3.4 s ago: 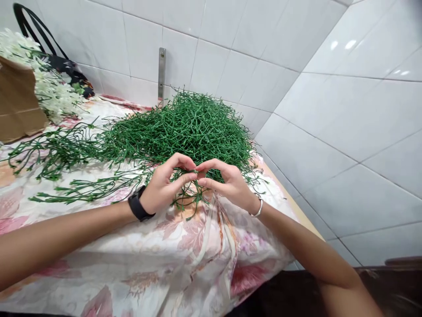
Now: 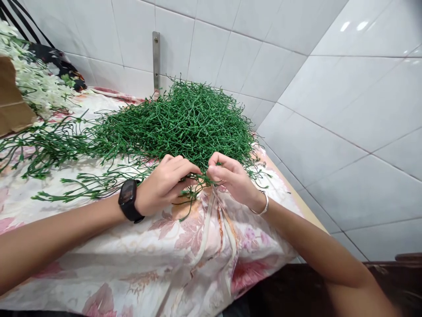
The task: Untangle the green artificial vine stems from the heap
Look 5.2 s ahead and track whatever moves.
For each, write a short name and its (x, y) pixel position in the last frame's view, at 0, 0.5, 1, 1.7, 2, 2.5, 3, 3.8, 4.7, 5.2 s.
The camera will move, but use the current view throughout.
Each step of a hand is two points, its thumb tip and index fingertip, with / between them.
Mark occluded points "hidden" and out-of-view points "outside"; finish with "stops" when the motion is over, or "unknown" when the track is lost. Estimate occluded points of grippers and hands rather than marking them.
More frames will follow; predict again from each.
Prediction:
small bunch of green vine stems: (187, 189) (188, 192) (182, 192) (179, 192) (183, 195) (182, 199) (182, 201) (183, 201) (187, 189) (186, 188)
green vine stem: hidden hidden hidden hidden hidden (203, 176) (214, 169) hidden hidden hidden
left hand: (195, 178)/(199, 175) (193, 177)/(196, 174) (192, 179)/(190, 159) (193, 172)/(192, 173) (198, 182)/(196, 181) (195, 180)/(197, 184) (196, 179)/(196, 189) (193, 174)/(195, 183) (195, 174)/(197, 160) (189, 166)/(190, 160)
right hand: (209, 168)/(214, 169) (209, 167)/(216, 163) (220, 153)/(222, 151) (206, 180)/(212, 164) (202, 182)/(198, 166) (211, 178)/(203, 169) (221, 160)/(222, 152) unknown

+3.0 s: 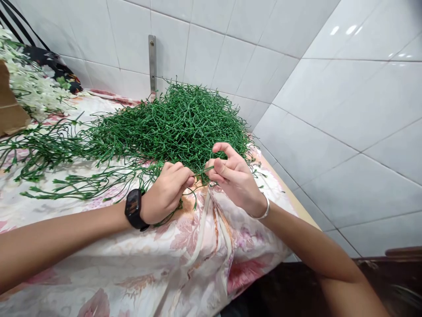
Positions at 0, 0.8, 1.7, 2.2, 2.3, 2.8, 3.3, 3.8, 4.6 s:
small bunch of green vine stems: (177, 201) (178, 200) (182, 189) (181, 188) (179, 187) (174, 183) (178, 189) (180, 191) (181, 187)
left hand: (191, 179)/(191, 188) (187, 174)/(190, 183) (190, 174)/(191, 160) (184, 166)/(185, 161) (180, 164)/(182, 157) (179, 161)/(179, 148) (189, 179)/(194, 156) (192, 183)/(194, 182) (191, 182)/(195, 176)

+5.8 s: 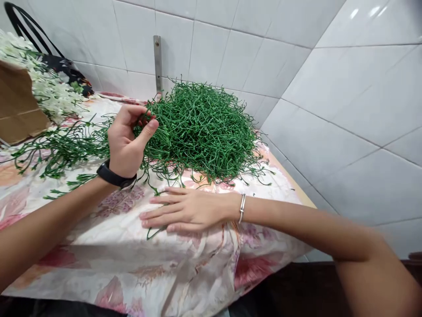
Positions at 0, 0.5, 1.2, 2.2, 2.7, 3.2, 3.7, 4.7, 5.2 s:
small bunch of green vine stems: (153, 141) (155, 135) (171, 159) (188, 173) (188, 178) (183, 179) (180, 178) (182, 176) (184, 177)
curved green vine stem: (155, 232) (177, 170) hidden hidden hidden hidden hidden hidden hidden
left hand: (159, 123)/(151, 114) (158, 124)/(150, 114) (178, 151)/(178, 144) (191, 163)/(193, 161) (194, 170)/(197, 166) (196, 170)/(194, 173) (191, 167)/(191, 173) (189, 162)/(190, 159) (190, 164)/(190, 162)
right hand: (171, 234)/(147, 226) (173, 156)/(159, 151) (173, 147)/(160, 142) (198, 166)/(192, 155) (206, 167)/(198, 159) (205, 158)/(208, 149) (202, 154)/(214, 148) (211, 154)/(206, 151) (203, 169)/(205, 172)

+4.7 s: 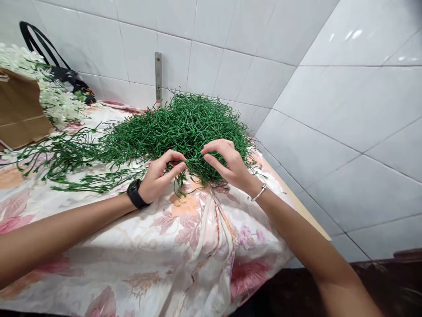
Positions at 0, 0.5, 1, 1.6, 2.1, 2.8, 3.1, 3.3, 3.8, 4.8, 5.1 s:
small bunch of green vine stems: (179, 179) (181, 179) (183, 181) (183, 184) (180, 188) (179, 185) (180, 182) (180, 181) (183, 175) (186, 180) (185, 179)
green vine stem: hidden hidden hidden hidden (200, 176) (271, 112) hidden hidden hidden hidden hidden
left hand: (186, 165)/(187, 162) (186, 167)/(186, 165) (188, 172)/(189, 168) (191, 178)/(191, 179) (192, 180)/(193, 185) (190, 172)/(191, 176) (179, 178)/(190, 174) (180, 175)/(190, 170) (185, 166)/(182, 155) (191, 176)/(187, 168) (187, 174)/(187, 168)
right hand: (206, 158)/(202, 155) (198, 172)/(200, 175) (196, 175)/(192, 165) (199, 174)/(190, 165) (205, 172)/(200, 171) (272, 115)/(272, 111) (219, 143)/(215, 137) (216, 145)/(214, 136) (195, 169)/(194, 165) (195, 172)/(193, 175) (195, 172)/(192, 174)

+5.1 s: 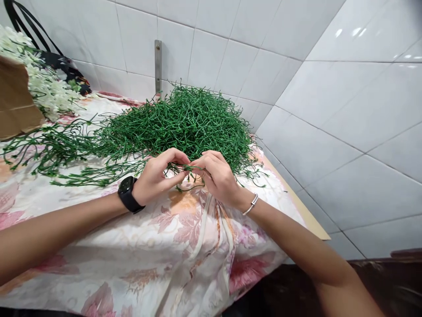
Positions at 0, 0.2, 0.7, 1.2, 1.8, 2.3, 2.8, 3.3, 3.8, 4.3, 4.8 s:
small bunch of green vine stems: (186, 176) (186, 176) (185, 179) (184, 182) (182, 184) (180, 185) (183, 178) (183, 175) (184, 176) (172, 166) (176, 173)
green vine stem: hidden hidden hidden (198, 174) (210, 161) (280, 124) hidden hidden hidden hidden hidden
left hand: (188, 171)/(188, 164) (188, 171)/(188, 165) (187, 172)/(189, 169) (190, 177)/(195, 176) (191, 173)/(191, 181) (190, 173)/(192, 180) (192, 170)/(196, 172) (189, 168)/(191, 169) (189, 168)/(195, 169) (177, 149)/(187, 143) (186, 160)/(191, 159)
right hand: (197, 169)/(193, 171) (197, 169)/(196, 173) (194, 172)/(187, 164) (203, 168)/(199, 162) (216, 153)/(229, 153) (280, 114)/(293, 115) (216, 144)/(212, 138) (196, 170)/(195, 170) (198, 169)/(198, 171) (205, 159)/(205, 164) (198, 167)/(197, 164)

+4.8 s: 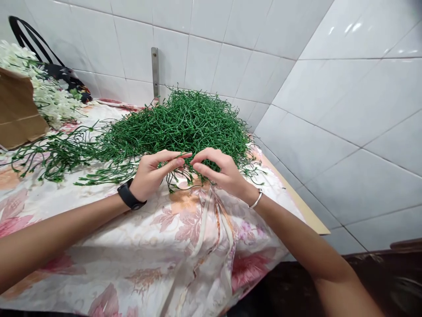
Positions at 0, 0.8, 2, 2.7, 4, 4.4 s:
small bunch of green vine stems: (175, 173) (173, 174) (176, 182) (174, 186) (184, 195) (183, 195)
left hand: (184, 161)/(189, 160) (186, 163)/(185, 158) (185, 172)/(184, 166) (189, 174)/(191, 165) (192, 180)/(193, 184) (192, 179)/(194, 183)
right hand: (196, 167)/(195, 165) (204, 157)/(197, 161) (194, 175)/(189, 165) (196, 172)/(190, 168) (211, 156)/(215, 147) (211, 152)/(216, 145)

